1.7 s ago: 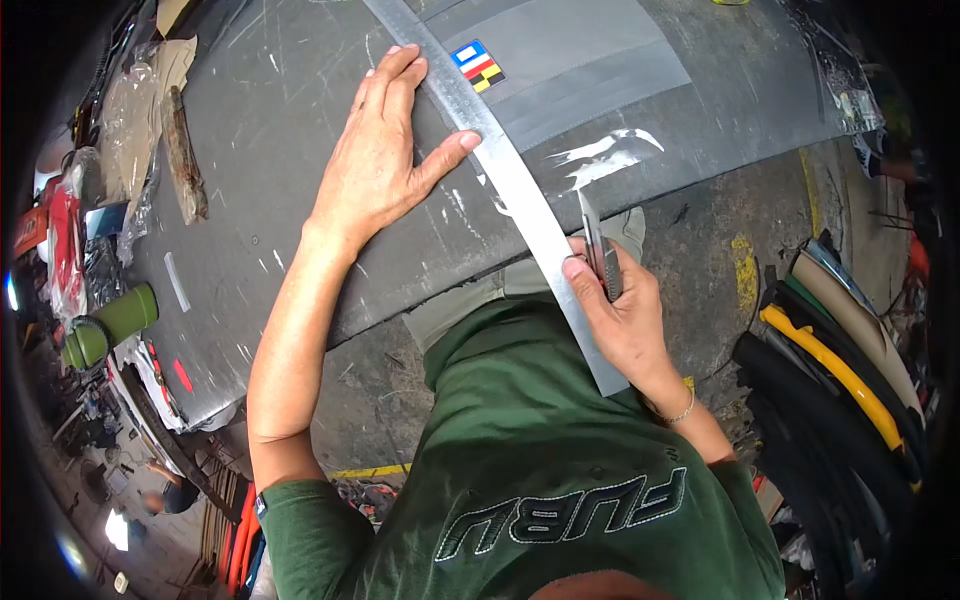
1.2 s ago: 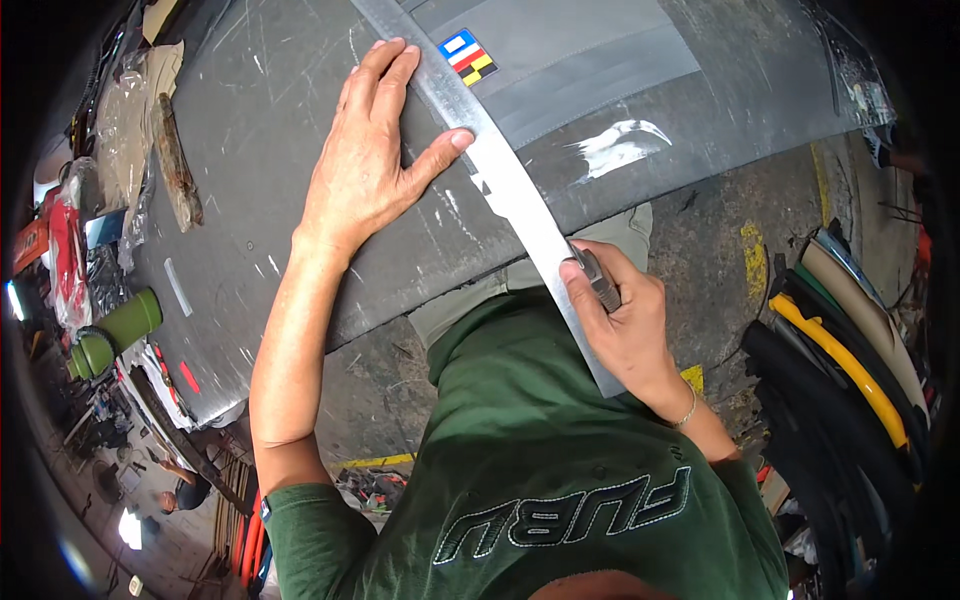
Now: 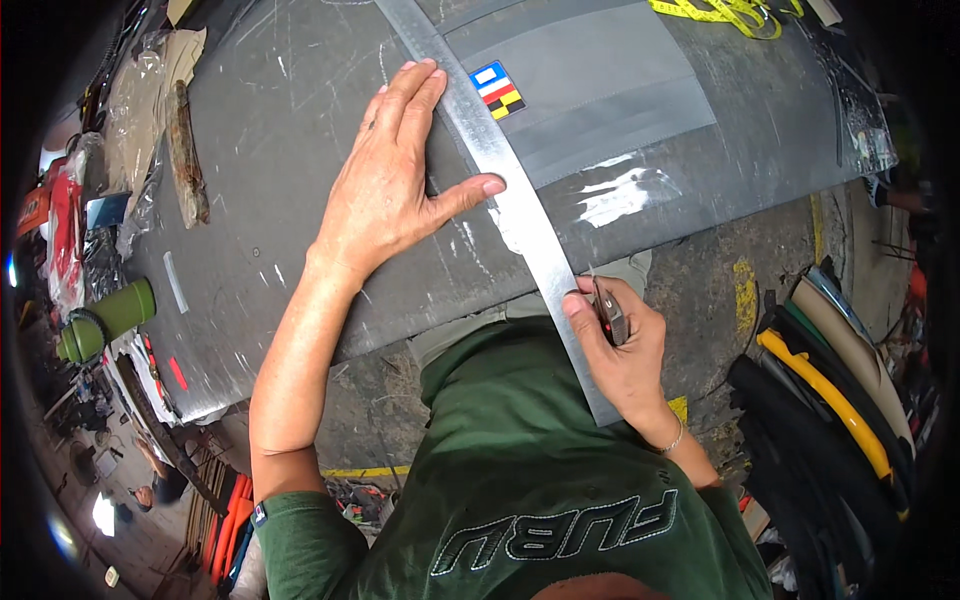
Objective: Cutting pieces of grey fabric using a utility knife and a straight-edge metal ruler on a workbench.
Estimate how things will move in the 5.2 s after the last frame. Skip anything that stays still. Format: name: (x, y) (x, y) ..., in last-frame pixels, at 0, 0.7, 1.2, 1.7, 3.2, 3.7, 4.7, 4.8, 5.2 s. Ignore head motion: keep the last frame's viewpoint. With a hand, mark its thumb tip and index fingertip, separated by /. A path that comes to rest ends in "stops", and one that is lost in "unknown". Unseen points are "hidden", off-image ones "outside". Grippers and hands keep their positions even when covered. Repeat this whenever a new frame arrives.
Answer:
long metal ruler: (507, 177) (515, 193) (514, 194) (517, 196) (514, 192) (516, 188) (519, 198) stops
utility knife: (607, 310) (606, 308) (608, 306) (613, 305) (617, 306) (622, 295) (624, 287) (656, 263) (568, 216)
left hand: (503, 191)/(444, 77) (501, 186)/(441, 75) (499, 187)/(444, 75) (493, 182)/(456, 71) (495, 181)/(451, 71) (439, 124)/(455, 72) (508, 166)/(457, 76) (516, 162)/(467, 64) (511, 158)/(462, 71)
right hand: (569, 301)/(579, 284) (569, 299)/(576, 286) (572, 295)/(577, 289) (576, 295)/(580, 288) (576, 296)/(582, 294) (580, 291)/(586, 289) (587, 297)/(611, 269) (624, 288)/(664, 241) (606, 274)/(583, 189)

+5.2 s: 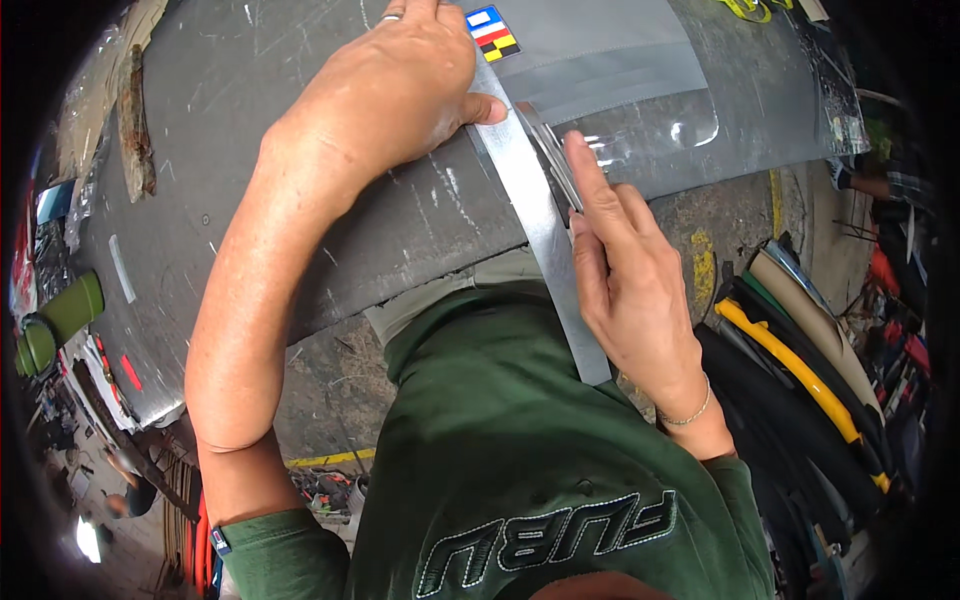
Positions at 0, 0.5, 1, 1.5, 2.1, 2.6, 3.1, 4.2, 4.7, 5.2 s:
utility knife: (557, 165) (553, 164) (549, 155) (552, 158) (690, 169) (664, 36) (499, 57) (507, 72) stops
left hand: (494, 105)/(446, 14) (497, 102)/(448, 19) (480, 101)/(432, 36) (485, 105)/(437, 34) (481, 98)/(430, 20) (488, 105)/(431, 5) (496, 153)/outside unknown
right hand: (594, 228)/(576, 136) (593, 225)/(570, 133) (602, 226)/(564, 130) (608, 236)/(565, 139) (655, 251)/(667, 118) outside outside outside outside outside

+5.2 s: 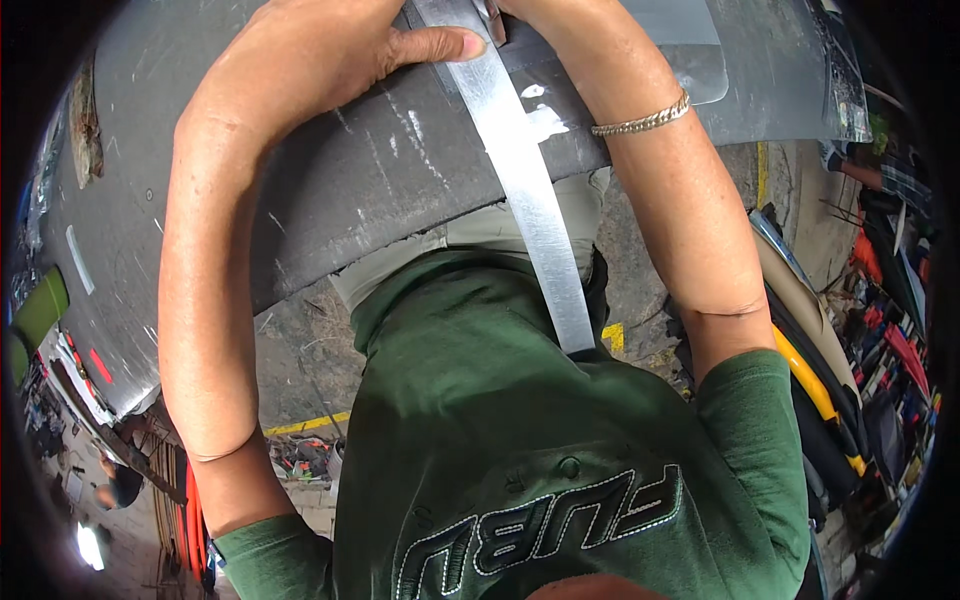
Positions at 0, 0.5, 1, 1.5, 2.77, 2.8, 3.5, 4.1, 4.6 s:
long metal ruler: (489, 99) (489, 84) (547, 92) (562, 97) (679, 32) (677, 29) (465, 48) (476, 76) (478, 80)
utility knife: (492, 15) (666, 72) (762, 137) (649, 188) (718, 215) (719, 212) (603, 228) (540, 220) (548, 220)
grey fabric piece with flag patch: (663, 18) (663, 18) (663, 18) (663, 18) (436, 30) (440, 30) (567, 13) stops
left hand: (452, 45)/outside (470, 59)/outside (522, 39)/outside (541, 36)/outside (339, 105)/(300, 36) (333, 120)/(291, 45) outside (445, 41)/outside unknown

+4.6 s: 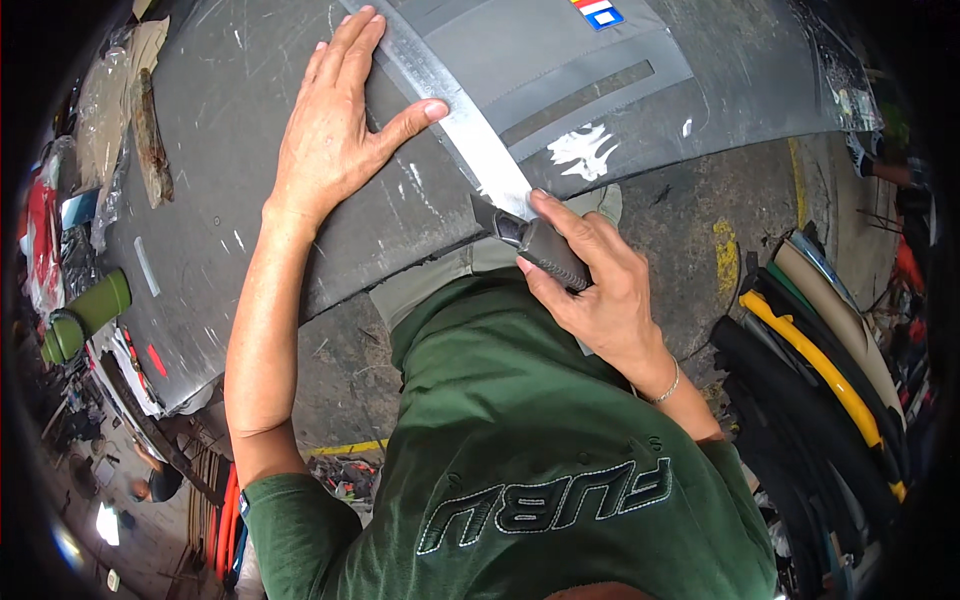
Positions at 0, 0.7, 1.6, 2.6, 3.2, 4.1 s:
long metal ruler: (470, 132) (471, 133) (454, 109) (449, 106) stops

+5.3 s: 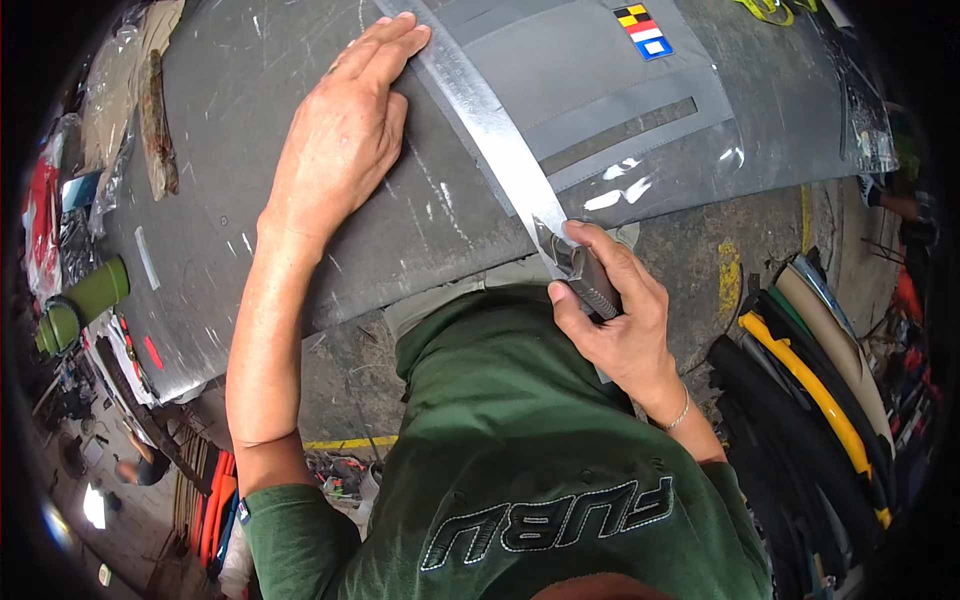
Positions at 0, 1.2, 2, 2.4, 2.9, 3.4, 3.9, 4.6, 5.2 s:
long metal ruler: (490, 129) (483, 113) (487, 119) (486, 118) (493, 122) (488, 114) stops
utility knife: (581, 273) (588, 274) (584, 278) (583, 278) (636, 239) (501, 65) (497, 62) (491, 58) (512, 54)
left hand: (380, 90)/(433, 27) (498, 144)/(431, 45) (494, 139)/(434, 45) (494, 138)/(433, 42) (494, 130)/(438, 39) (497, 131)/(450, 42) (494, 133)/(451, 42) (489, 129)/(450, 40) (493, 121)/(446, 38)
right hand: (566, 291)/(581, 227) (573, 291)/(584, 229) (571, 292)/(583, 230) (571, 293)/(582, 231) (618, 266)/(650, 187) (552, 119)/(512, 34) (547, 120)/(501, 34) (554, 107)/(499, 34) (561, 102)/(512, 29)

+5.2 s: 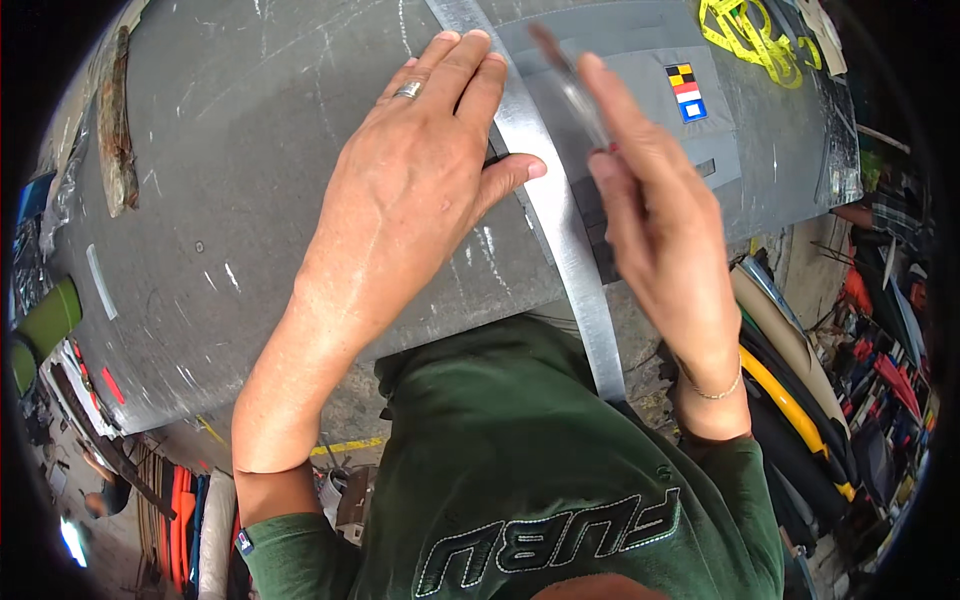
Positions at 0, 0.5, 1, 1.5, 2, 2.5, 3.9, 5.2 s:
long metal ruler: (531, 150) (542, 158) (539, 157) (536, 152) (535, 153) (535, 154) (523, 167) (255, 58)
utility knife: (582, 102) (697, 26) outside (509, 8) (511, 11) (509, 14) hidden (785, 119)
grey fabric piece with flag patch: (638, 99) (638, 99) (638, 99) (638, 99) (638, 99) (638, 99) (638, 99) (611, 142)
right hand: (617, 161)/(593, 78) (722, 35)/(726, 28) outside outside outside outside unknown

